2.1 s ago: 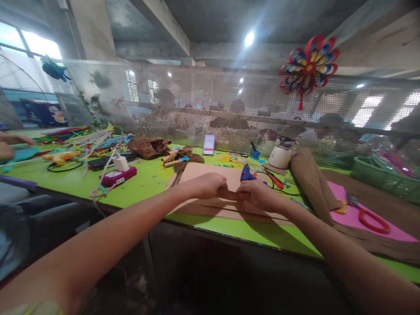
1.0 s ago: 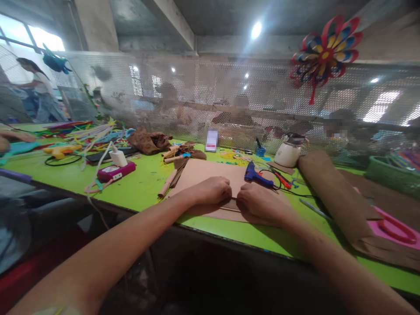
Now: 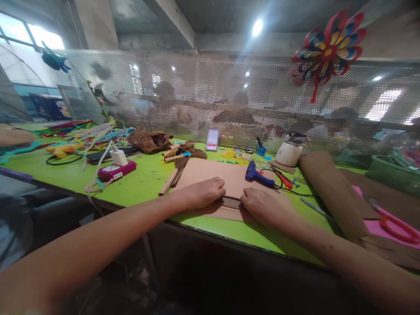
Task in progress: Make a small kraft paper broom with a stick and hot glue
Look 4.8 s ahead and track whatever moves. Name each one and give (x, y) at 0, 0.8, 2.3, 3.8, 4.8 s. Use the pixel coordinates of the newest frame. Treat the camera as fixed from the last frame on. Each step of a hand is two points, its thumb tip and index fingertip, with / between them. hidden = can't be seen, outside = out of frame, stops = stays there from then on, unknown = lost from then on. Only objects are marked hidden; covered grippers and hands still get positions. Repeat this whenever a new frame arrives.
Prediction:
folded kraft paper strip: (232, 199) (240, 195) (233, 195) (230, 200) (229, 201)
left hand: (222, 200)/(219, 201) (236, 194)/(227, 198) (221, 195)/(218, 195) (225, 203)/(225, 203) (219, 202)/(219, 201)
right hand: (246, 204)/(250, 208) (247, 204)/(246, 206) (244, 198)/(248, 205) (233, 204)/(235, 208) (238, 204)/(242, 207)

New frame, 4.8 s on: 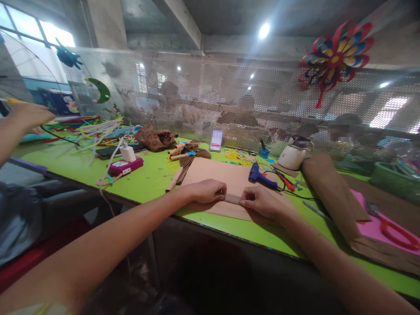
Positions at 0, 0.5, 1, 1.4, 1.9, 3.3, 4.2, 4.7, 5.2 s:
left hand: (223, 199)/(223, 199) (224, 202)/(227, 203) (218, 202)/(220, 203) (211, 203)/(209, 207) (224, 195)/(224, 197) (233, 199)/(227, 199) (228, 197)/(226, 196) (226, 195)/(223, 200) (220, 197)/(218, 199)
right hand: (242, 202)/(245, 206) (246, 204)/(237, 199) (250, 210)/(241, 211) (246, 210)/(250, 218) (243, 200)/(246, 206) (240, 202)/(244, 205) (245, 201)/(246, 205) (245, 203)/(247, 206) (254, 203)/(257, 209)

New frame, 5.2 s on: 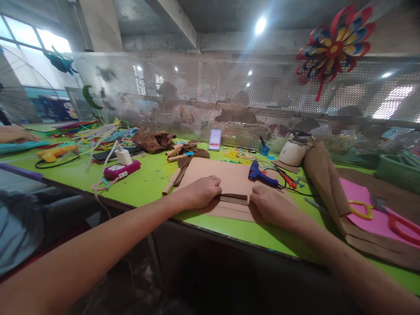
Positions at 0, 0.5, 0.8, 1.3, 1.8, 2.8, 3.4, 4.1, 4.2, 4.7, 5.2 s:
folded kraft paper strip: (232, 196) (231, 190) (239, 191) (244, 189) (244, 186) (246, 185) (247, 187) (244, 188) (242, 189) (238, 193) (236, 205)
left hand: (218, 198)/(216, 200) (219, 190)/(218, 193) (227, 191)/(229, 194) (246, 190)/(235, 200) (246, 189)/(236, 197) (244, 189)/(234, 198) (245, 195)/(237, 200) (242, 193)/(232, 199) (240, 192)/(231, 199) (239, 196)/(236, 196) (234, 206)/(232, 207)
right hand: (254, 203)/(257, 209) (255, 191)/(250, 180) (248, 194)/(242, 196) (250, 194)/(239, 189) (252, 184)/(247, 189) (259, 180)/(257, 187) (252, 186)/(254, 188) (252, 187)/(255, 197) (252, 187)/(254, 198) (248, 194)/(245, 195) (240, 205)/(239, 211)

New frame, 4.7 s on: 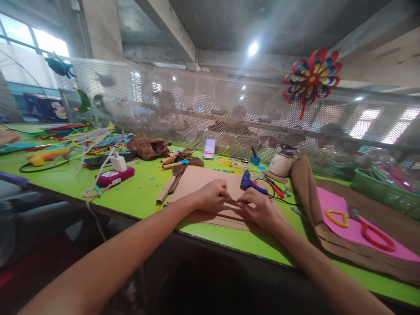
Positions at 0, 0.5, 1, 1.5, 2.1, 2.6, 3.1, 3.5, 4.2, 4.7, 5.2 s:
folded kraft paper strip: (232, 202) (229, 214) (230, 211) (230, 212) (231, 212) (231, 211) (232, 210) (231, 209) (231, 212) stops
left hand: (233, 204)/(229, 205) (227, 214)/(225, 216) (224, 210)/(224, 211) (224, 210)/(223, 210) (227, 213)/(230, 215) (227, 213)/(223, 214) (224, 207)/(223, 213) (227, 209)/(228, 212) (227, 213)/(224, 215) (220, 213)/(218, 214) (220, 216)/(218, 217)
right hand: (240, 203)/(238, 204) (232, 214)/(232, 219) (235, 211)/(236, 215) (237, 211)/(241, 216) (239, 213)/(237, 217) (236, 215)/(240, 223) (239, 209)/(241, 219) (236, 211)/(236, 216) (238, 214)/(239, 220) (242, 217)/(240, 220) (244, 220)/(243, 222)

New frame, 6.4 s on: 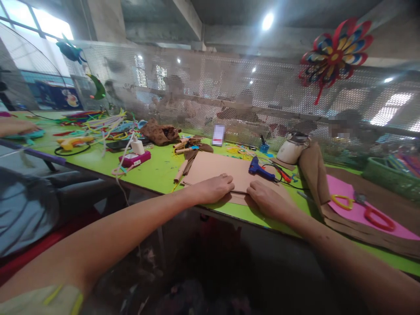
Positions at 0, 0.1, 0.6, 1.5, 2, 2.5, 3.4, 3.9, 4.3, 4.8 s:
folded kraft paper strip: (240, 192) (239, 192) (236, 175) (242, 173) (243, 172) (244, 172) (241, 171) (238, 177) (241, 179) (236, 169)
left hand: (231, 195)/(229, 194) (230, 195)/(228, 195) (239, 171)/(238, 183) (244, 173)/(241, 181) (244, 173)/(241, 179) (241, 177)/(235, 180) (246, 171)/(241, 177) (246, 172)/(242, 178) (247, 171)/(245, 177) (238, 165)/(235, 169)
right hand: (248, 197)/(251, 200) (247, 197)/(251, 199) (251, 184)/(248, 184) (246, 170)/(248, 175) (244, 169)/(246, 174) (251, 162)/(251, 170) (261, 155)/(248, 163) (248, 163)/(247, 172) (249, 162)/(246, 175) (233, 178)/(237, 187)

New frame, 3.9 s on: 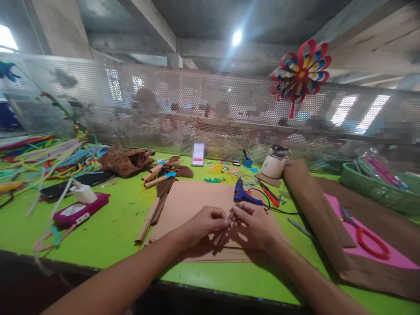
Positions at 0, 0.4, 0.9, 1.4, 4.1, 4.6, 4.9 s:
folded kraft paper strip: (224, 230) (228, 232) (221, 213) (221, 217) (220, 209) (222, 209) (217, 199)
scissors with red and yellow handles: (362, 234) (362, 234) (362, 234) (362, 234) (302, 178) (289, 188) (264, 220)
left hand: (233, 224)/(229, 228) (234, 222)/(233, 226) (223, 208)/(220, 211) (216, 196)/(212, 201) (224, 210)/(220, 212) (225, 207)/(221, 211) (220, 200)/(219, 202)
right hand: (234, 208)/(235, 218) (236, 205)/(234, 221) (219, 231)/(225, 240) (223, 229)/(228, 239) (302, 179)/(300, 174) (274, 186)/(275, 182) (253, 216)/(253, 203)

